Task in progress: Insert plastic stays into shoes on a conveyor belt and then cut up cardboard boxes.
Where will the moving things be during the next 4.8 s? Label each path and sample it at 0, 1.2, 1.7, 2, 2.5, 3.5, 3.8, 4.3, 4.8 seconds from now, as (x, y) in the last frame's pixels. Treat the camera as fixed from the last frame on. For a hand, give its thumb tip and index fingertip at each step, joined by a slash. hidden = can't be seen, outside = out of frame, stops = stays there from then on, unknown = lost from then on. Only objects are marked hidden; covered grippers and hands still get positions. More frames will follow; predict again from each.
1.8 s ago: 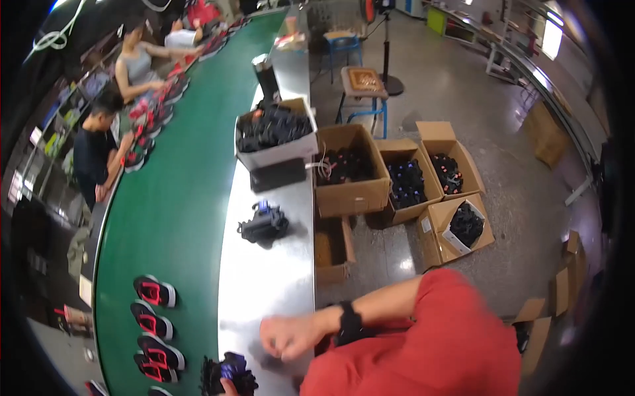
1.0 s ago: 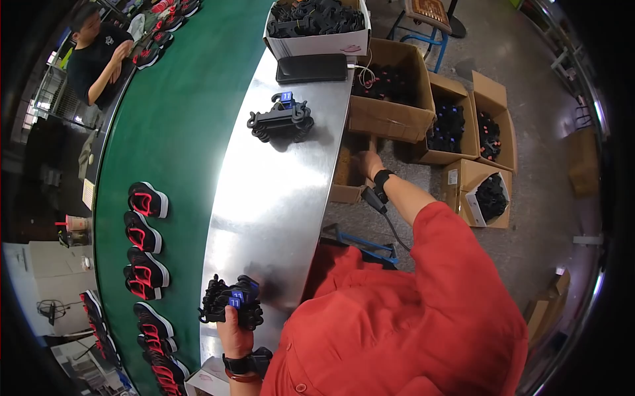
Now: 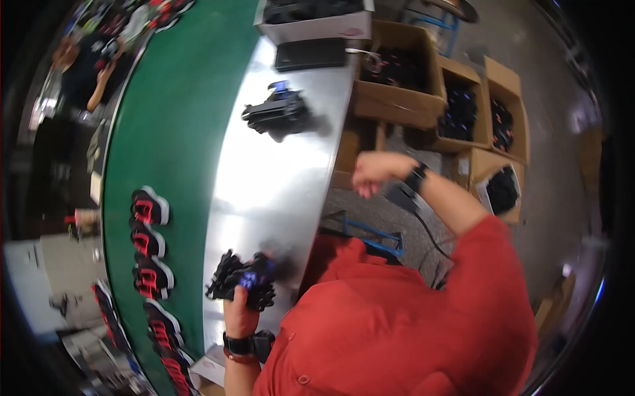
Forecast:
bundle of black plastic hangers: (243, 280) (184, 325) (170, 312) (173, 304) (171, 289) (176, 278) (174, 299) (187, 292) (176, 285)
small stack of black plastic hangers: hidden hidden hidden hidden hidden hidden (191, 278) (210, 249) (157, 261)
black and red sneaker: (153, 271) (153, 271) (153, 271) (153, 271) (153, 271) (153, 271) (153, 271) (153, 271) (166, 282)
left hand: (237, 285)/(241, 260) (242, 294)/(242, 282) (228, 290)/(230, 279) (228, 286)/(232, 270) (226, 268)/(233, 244) (249, 258)/(249, 241) (239, 286)/(237, 272) (242, 270)/(224, 250) (192, 304)/(175, 294)
right hand: (360, 182)/(361, 187) (259, 280)/(242, 261) (246, 278)/(240, 267) (250, 265)/(245, 257) (267, 270)/(262, 259) (289, 217)/(281, 202) (251, 227)/(235, 238) (260, 190)/(252, 198) (230, 252)/(224, 255)

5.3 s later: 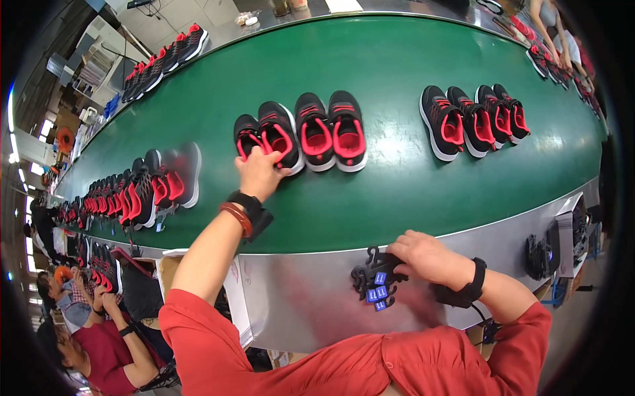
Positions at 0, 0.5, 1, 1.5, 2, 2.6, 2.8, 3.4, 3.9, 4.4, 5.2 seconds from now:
black and red sneaker: (249, 139) (292, 164) (278, 170) (289, 165) (283, 174) (276, 171) (273, 163) (269, 167) stops
black and red sneaker: (281, 137) (325, 152) (325, 152) (325, 152) (324, 152) (313, 153) (313, 159) (304, 159) stops
black and red sneaker: (315, 131) (315, 131) (315, 131) (315, 131) (315, 131) (315, 131) (315, 131) (362, 143) (352, 144) (360, 140) (350, 154)
black and red sneaker: (347, 130) (347, 130) (347, 130) (347, 130) (347, 130) (347, 130) (347, 130) (347, 130) (347, 130) (347, 130) (397, 133)
black plastic hanger with blue tag: hidden (368, 235) (324, 215) (316, 219) (310, 203) (294, 204) (302, 213) stops
black plastic hanger with blue tag: hidden hidden hidden hidden hidden hidden hidden hidden (401, 199) (385, 207) (374, 180)
left hand: (289, 172)/(281, 156) (294, 198)/(297, 173) (299, 206)/(297, 198) (308, 211)/(317, 192) (282, 216)/(299, 200) (277, 215)/(295, 199) (275, 219)/(297, 195) (353, 176)/(358, 166) (360, 192)/(362, 184) (357, 183)/(362, 171) (340, 194)/(349, 183)
right hand: (401, 272)/(393, 254) (382, 241)/(377, 227) (341, 216)/(334, 201) (326, 214)/(321, 214) (345, 191)/(340, 178) (324, 185)/(320, 177) (341, 186)/(324, 170) (446, 269)/(440, 255) (411, 206)/(401, 198) (391, 204)/(378, 197) (394, 176)/(396, 164)

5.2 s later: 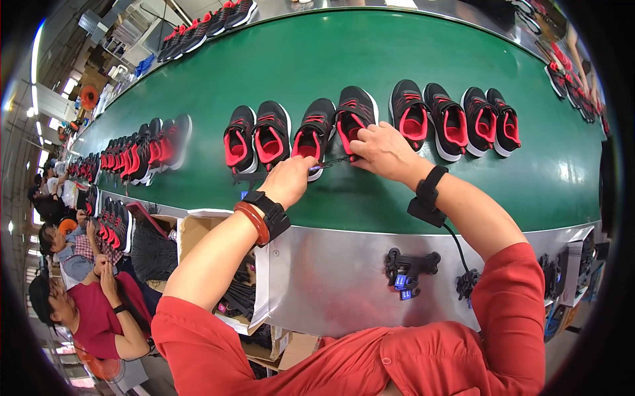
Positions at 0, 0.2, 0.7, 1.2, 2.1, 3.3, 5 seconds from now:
black and red sneaker: (313, 136) (314, 137) (325, 121) (347, 130) stops
black and red sneaker: (355, 119) (363, 115) (373, 133) stops
black and red sneaker: (409, 114) (409, 114) (409, 114) (407, 117) (420, 135) (404, 129) (374, 135)
black and red sneaker: (446, 122) (446, 122) (446, 122) (446, 122) (446, 122) (439, 136) (407, 136)
black and red sneaker: (478, 121) (478, 121) (478, 121) (478, 121) (478, 121) (478, 121) (468, 133)
black plastic hanger with blue tag: (330, 163) (333, 164) (364, 179) stops
black plastic hanger with blue tag: hidden hidden hidden hidden (453, 197) (462, 182) (462, 182)
left hand: (299, 172)/(311, 164) (304, 175)/(316, 164) (327, 155)/(347, 143) (394, 148)/(400, 146) (408, 183)/(422, 172) (387, 176)/(414, 158) (454, 164)/(461, 156)
right hand: (356, 163)/(359, 152) (355, 163)/(356, 153) (411, 228)/(406, 216) (437, 261)/(439, 252) (431, 195)/(426, 205) (456, 186)/(451, 165) (480, 190)/(469, 189)

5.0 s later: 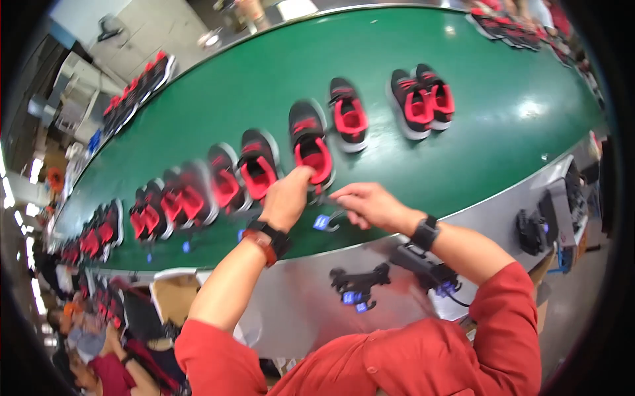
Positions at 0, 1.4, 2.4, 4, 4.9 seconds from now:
black and red sneaker: (311, 144) (275, 161) (264, 178) stops
black and red sneaker: (348, 115) (314, 156) (300, 173) stops
black and red sneaker: (410, 104) (410, 104) (376, 108) (338, 135) (352, 146)
black and red sneaker: (435, 97) (435, 97) (435, 97) (388, 124) (400, 139)
black plastic hanger with blue tag: (329, 209) (296, 197) hidden (271, 221) (271, 221)
black plastic hanger with blue tag: hidden hidden (373, 236) (363, 165) (339, 187)
left hand: (304, 182)/(312, 171) (286, 201)/(300, 186) (371, 151)/(374, 148) (339, 176)/(348, 165) (387, 157)/(399, 142)
right hand: (340, 200)/(332, 201) (333, 185)/(330, 172) (382, 235)/(380, 232) (383, 162)/(385, 149) (382, 274)/(382, 268)

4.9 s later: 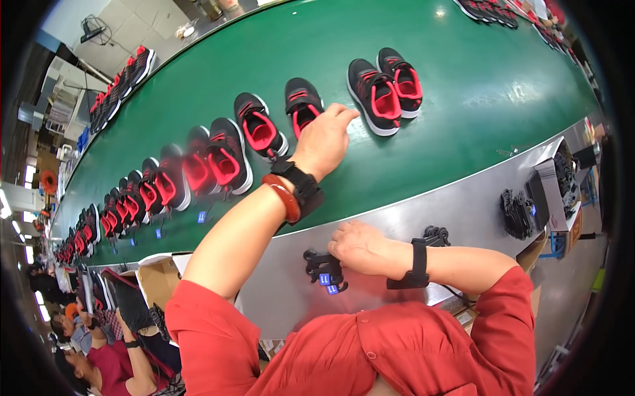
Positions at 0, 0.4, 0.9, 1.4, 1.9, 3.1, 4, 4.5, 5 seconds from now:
black and red sneaker: (374, 96) (368, 91) (356, 94) (348, 103) (334, 110) (338, 99) stops
black and red sneaker: (400, 82) (400, 82) (400, 82) (400, 82) (384, 87) (377, 103) stops
black and red sneaker: hidden hidden (441, 61) (441, 61) (441, 61) (441, 61) (415, 65) (412, 87) (400, 92)
black and red sneaker: hidden hidden (457, 58) (457, 58) (457, 58) (457, 58) (457, 58) (457, 58) (436, 60)
black plastic hanger with blue tag: hidden (391, 192) (411, 145) (395, 145) (370, 136) hidden hidden hidden hidden
black plastic hanger with blue tag: hidden hidden hidden hidden hidden hidden (422, 134) (403, 148) (371, 137)
left hand: (342, 131)/(355, 114) (371, 130)/(374, 122) (368, 142)/(369, 134) (351, 143)/(365, 125) (337, 154)/(346, 141) (356, 107)/(367, 105) (400, 112)/(402, 107) (387, 126)/(397, 107) (363, 138)/(375, 128)
right hand: (344, 258)/(343, 251) (387, 197)/(384, 189) (411, 159)/(402, 145) (385, 151)/(377, 153) (392, 123)/(387, 109) (345, 257)/(341, 248) (439, 137)/(434, 132) (421, 132)/(413, 136) (429, 87)/(424, 82)

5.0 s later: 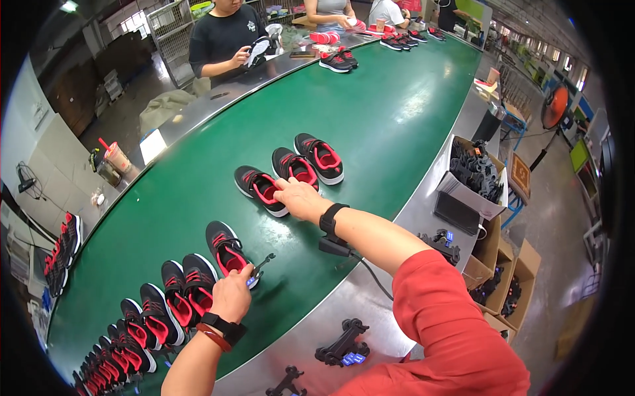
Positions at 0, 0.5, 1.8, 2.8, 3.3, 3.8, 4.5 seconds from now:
black and red sneaker: (229, 252) (210, 260) (199, 278) stops
black and red sneaker: (261, 190) (248, 232) (222, 263) stops
black and red sneaker: (295, 170) (295, 170) (295, 170) (260, 209) (251, 227) (245, 233) (216, 245)
black and red sneaker: (319, 158) (319, 158) (319, 158) (319, 158) (285, 191) (285, 201) (253, 240)
black plastic hanger with blue tag: (260, 269) (265, 262) hidden hidden hidden (207, 319) hidden
black plastic hanger with blue tag: hidden hidden hidden (296, 251) (277, 240) (276, 242) (261, 280)
left hand: (243, 283)/(250, 269) (247, 280)/(249, 271) (272, 231)/(273, 206) (271, 242)/(275, 223) (258, 254)/(263, 242) (257, 260)/(261, 250) (249, 245)/(259, 236)
right hand: (286, 202)/(281, 198) (280, 255)/(280, 239) (299, 379)/(297, 373) (304, 243)/(297, 242) (304, 213)/(297, 205) (292, 237)/(289, 229) (293, 372)/(291, 368)

